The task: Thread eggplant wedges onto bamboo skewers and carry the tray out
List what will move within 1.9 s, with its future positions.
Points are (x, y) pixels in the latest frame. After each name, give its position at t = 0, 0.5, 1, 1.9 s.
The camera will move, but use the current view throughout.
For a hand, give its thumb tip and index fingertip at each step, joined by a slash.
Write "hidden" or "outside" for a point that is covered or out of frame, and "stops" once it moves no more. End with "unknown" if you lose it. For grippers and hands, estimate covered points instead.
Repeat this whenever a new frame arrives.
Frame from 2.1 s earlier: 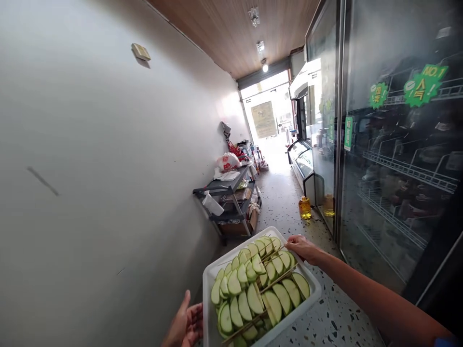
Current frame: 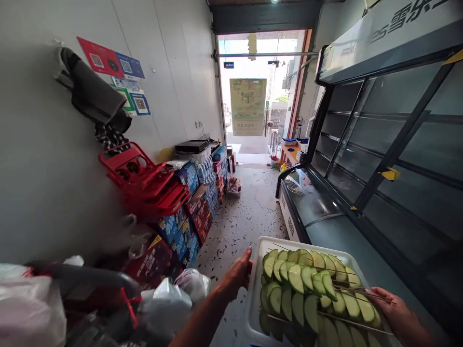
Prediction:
white tray of skewered eggplant wedges: (315, 294) (259, 183) (262, 158) (265, 142)
left hand: (252, 246)/(257, 272) (238, 167)/(239, 177) (247, 147)/(248, 154) (260, 135)/(259, 139)
right hand: (361, 291)/(363, 295) (281, 182)/(283, 187) (275, 157)/(276, 160) (275, 144)/(275, 145)

